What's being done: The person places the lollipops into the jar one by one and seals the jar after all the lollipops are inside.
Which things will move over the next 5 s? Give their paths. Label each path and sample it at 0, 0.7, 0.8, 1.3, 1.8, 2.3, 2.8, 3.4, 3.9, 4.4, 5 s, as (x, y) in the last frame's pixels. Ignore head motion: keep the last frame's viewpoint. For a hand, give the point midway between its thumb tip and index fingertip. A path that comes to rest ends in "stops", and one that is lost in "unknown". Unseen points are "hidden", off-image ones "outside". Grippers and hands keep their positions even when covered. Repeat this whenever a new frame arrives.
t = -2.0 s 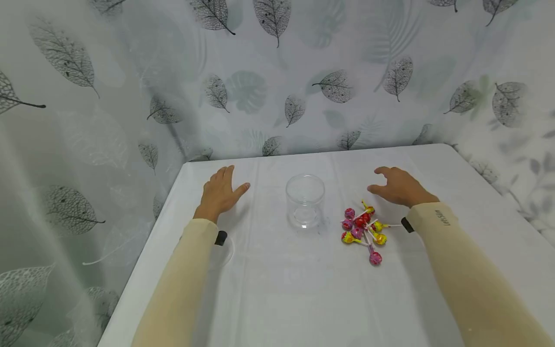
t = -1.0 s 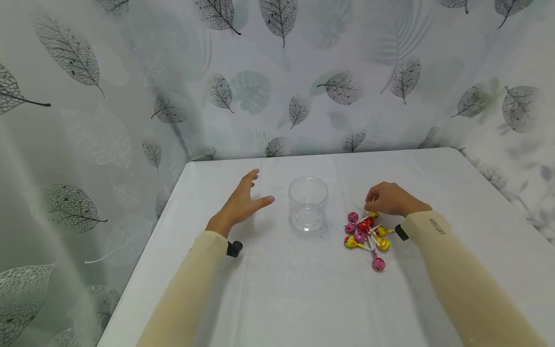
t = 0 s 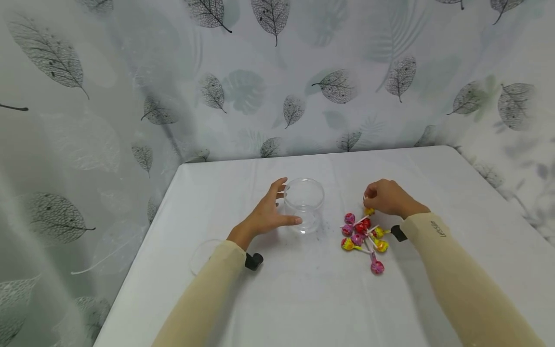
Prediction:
clear plastic jar: (304, 205) (305, 206) (306, 206) (311, 209) stops
yellow lollipop: (369, 210) (358, 191) (355, 189) (340, 182) (328, 190) (326, 195) hidden hidden hidden hidden hidden
left hand: (297, 198) (308, 196) (308, 196) (312, 198) stops
right hand: (367, 204) (362, 184) (360, 182) (346, 176) (333, 183) (332, 189) (334, 185) (362, 196) (368, 213) (367, 218) (365, 221)

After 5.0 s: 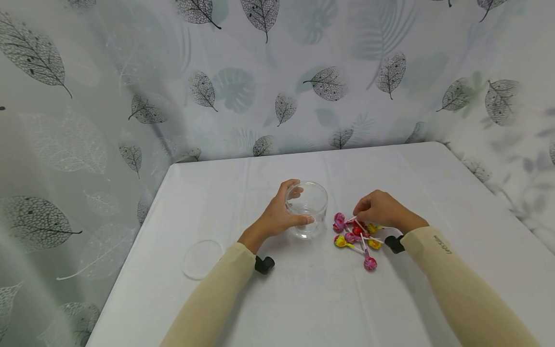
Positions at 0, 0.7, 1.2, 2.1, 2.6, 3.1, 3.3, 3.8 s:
pink lollipop: (339, 218) (339, 218) (338, 217) (340, 206) (340, 199) (339, 193) (338, 191) (334, 189)
right hand: (357, 218) (355, 212) (356, 206) (360, 195) (361, 187) (361, 181) (361, 180) (357, 177)

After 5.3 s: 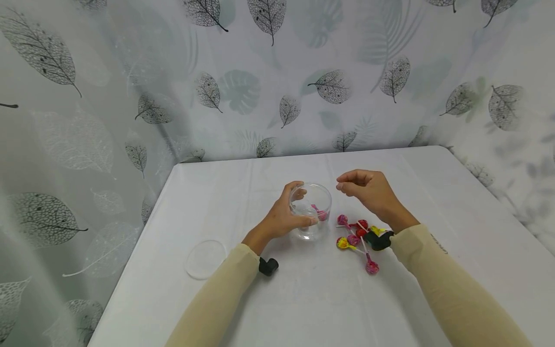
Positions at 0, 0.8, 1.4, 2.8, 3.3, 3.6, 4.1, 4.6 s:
yellow lollipop: (375, 230) (375, 230) (375, 230) (374, 231) (375, 226) (378, 224) (377, 214) (371, 205)
right hand: (341, 184) (358, 196) (378, 215) (382, 235) (384, 230) (387, 225) (385, 213) (379, 204)

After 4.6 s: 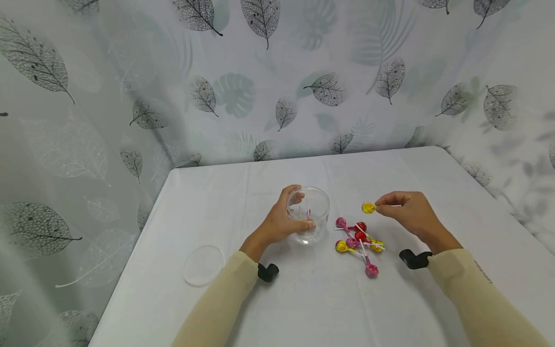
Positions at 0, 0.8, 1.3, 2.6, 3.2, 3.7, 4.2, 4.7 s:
yellow lollipop: (369, 207) (361, 200) (355, 197) (331, 194) (325, 197) (314, 232) stops
right hand: (377, 206) (372, 198) (366, 194) (342, 193) (336, 196) (335, 195) (346, 201) (365, 215)

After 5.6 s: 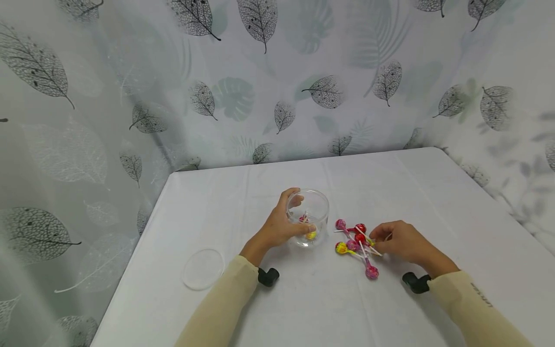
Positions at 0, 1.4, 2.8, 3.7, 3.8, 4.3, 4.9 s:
yellow lollipop: (375, 244) (370, 219) (349, 202) (333, 196) (330, 196) (323, 205) (313, 218)
right hand: (375, 245) (367, 222) (346, 202) (330, 196) (328, 196) (323, 196) (345, 203)

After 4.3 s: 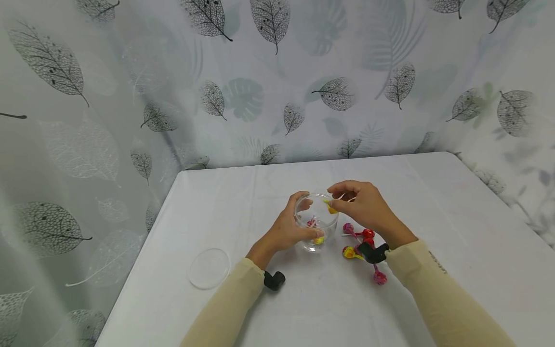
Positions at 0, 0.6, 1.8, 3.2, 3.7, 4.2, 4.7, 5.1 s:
yellow lollipop: (332, 208) (321, 221) stops
red lollipop: (369, 233) (369, 233) (367, 234) (368, 233) (365, 230) (364, 227) (365, 219) (368, 211)
right hand: (332, 199) (355, 207) (368, 232) (368, 233) (365, 231) (363, 228) (364, 220) (369, 210)

